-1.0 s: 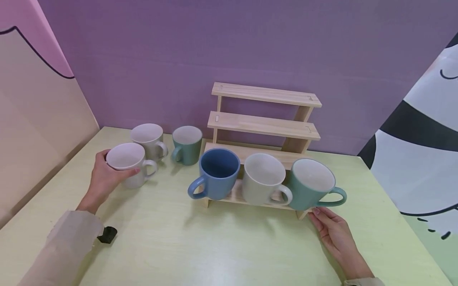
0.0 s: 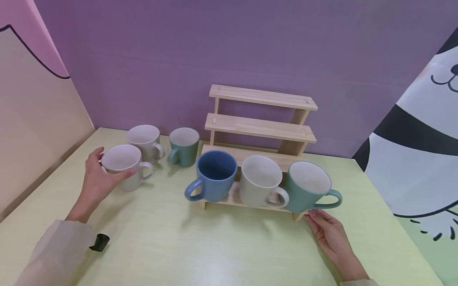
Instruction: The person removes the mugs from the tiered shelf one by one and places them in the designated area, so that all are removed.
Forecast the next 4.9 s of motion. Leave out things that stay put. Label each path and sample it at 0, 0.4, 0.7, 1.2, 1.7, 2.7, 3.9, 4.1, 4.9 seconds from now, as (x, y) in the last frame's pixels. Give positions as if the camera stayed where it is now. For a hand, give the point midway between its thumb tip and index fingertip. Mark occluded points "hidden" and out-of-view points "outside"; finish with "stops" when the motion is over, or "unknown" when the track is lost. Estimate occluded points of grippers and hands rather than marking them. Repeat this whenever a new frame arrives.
left hand: (130, 157) (128, 152) (136, 151) (157, 152) (173, 154) (202, 158) (221, 165) stops

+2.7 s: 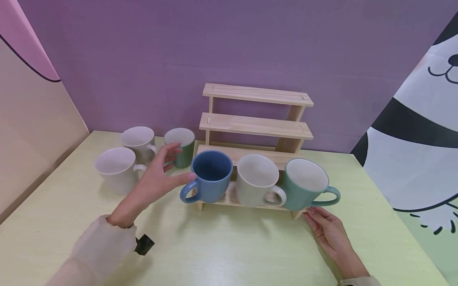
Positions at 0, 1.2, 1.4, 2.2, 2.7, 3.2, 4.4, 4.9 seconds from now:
blue mug: (212, 175) (212, 175) (212, 175) (210, 175) (197, 175) (179, 173) (169, 174) (173, 172)
left hand: (197, 159) (217, 165) (219, 166) (218, 167) (206, 168) (189, 166) (178, 164) (181, 164)

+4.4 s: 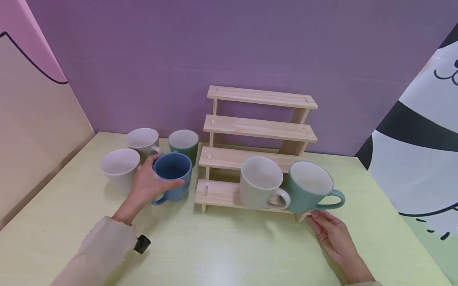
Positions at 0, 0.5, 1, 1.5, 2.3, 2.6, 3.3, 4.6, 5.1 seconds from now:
left hand: (182, 166) (185, 165) (186, 165) (186, 166) (186, 166) (186, 163) (193, 158) (244, 170) (257, 174)

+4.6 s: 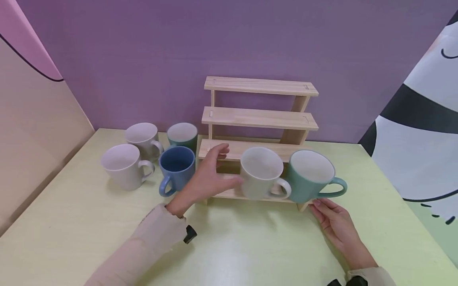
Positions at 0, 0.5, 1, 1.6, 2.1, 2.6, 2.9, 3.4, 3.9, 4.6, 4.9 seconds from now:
white mug: (260, 172) (260, 172) (262, 172) (264, 172) (264, 172) (258, 174) (252, 176) (241, 177) (230, 181) (209, 193) (203, 194)
left hand: (244, 162) (258, 165) (263, 165) (268, 164) (268, 165) (263, 167) (257, 168) (247, 169) (236, 174) (214, 185) (208, 187)

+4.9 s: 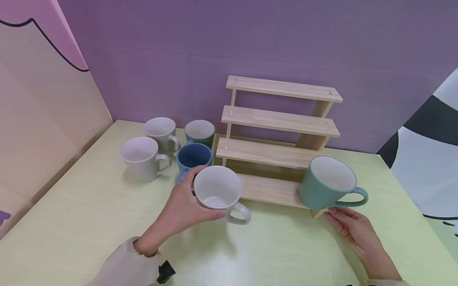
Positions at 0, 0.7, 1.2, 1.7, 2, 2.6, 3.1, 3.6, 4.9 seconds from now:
white mug: (218, 193) (190, 202) (171, 208) (149, 207) (142, 201) (132, 193) (123, 192) stops
left hand: (225, 186) (200, 197) (182, 202) (160, 202) (152, 195) (141, 187) (133, 186) (132, 187) (129, 185)

